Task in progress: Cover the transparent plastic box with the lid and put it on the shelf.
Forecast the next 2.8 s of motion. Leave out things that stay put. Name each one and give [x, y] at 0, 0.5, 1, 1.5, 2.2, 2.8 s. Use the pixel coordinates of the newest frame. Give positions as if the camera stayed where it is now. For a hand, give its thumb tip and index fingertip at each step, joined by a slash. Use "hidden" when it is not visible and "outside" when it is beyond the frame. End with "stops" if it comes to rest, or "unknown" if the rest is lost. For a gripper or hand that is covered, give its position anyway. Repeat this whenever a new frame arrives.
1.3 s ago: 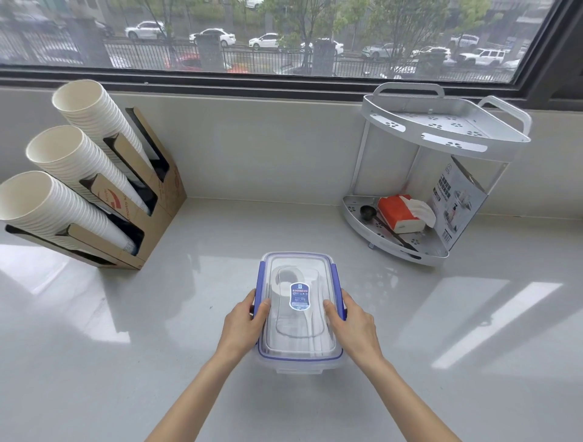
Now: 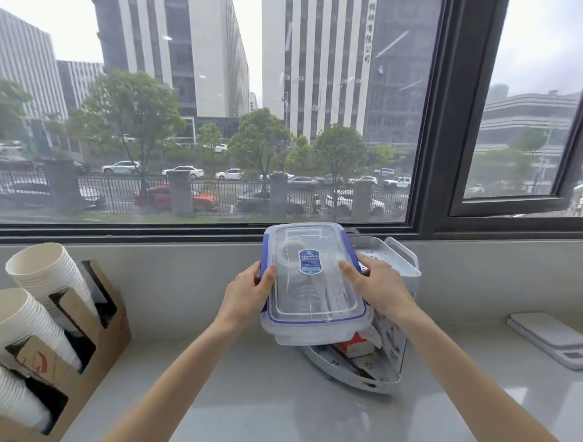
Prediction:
clear plastic box with blue-clipped lid: [312, 281] [354, 241] [367, 222] [362, 231] [358, 241] [356, 241]
left hand: [273, 261]/[276, 272] [318, 223]/[306, 226] [346, 215]/[336, 219] [347, 228]/[342, 231] [351, 243]/[347, 244] [344, 247]/[346, 250]
right hand: [340, 256]/[342, 248] [374, 216]/[373, 216] [382, 198]/[384, 196] [375, 209]/[376, 209] [370, 221]/[368, 220] [370, 220]/[367, 214]

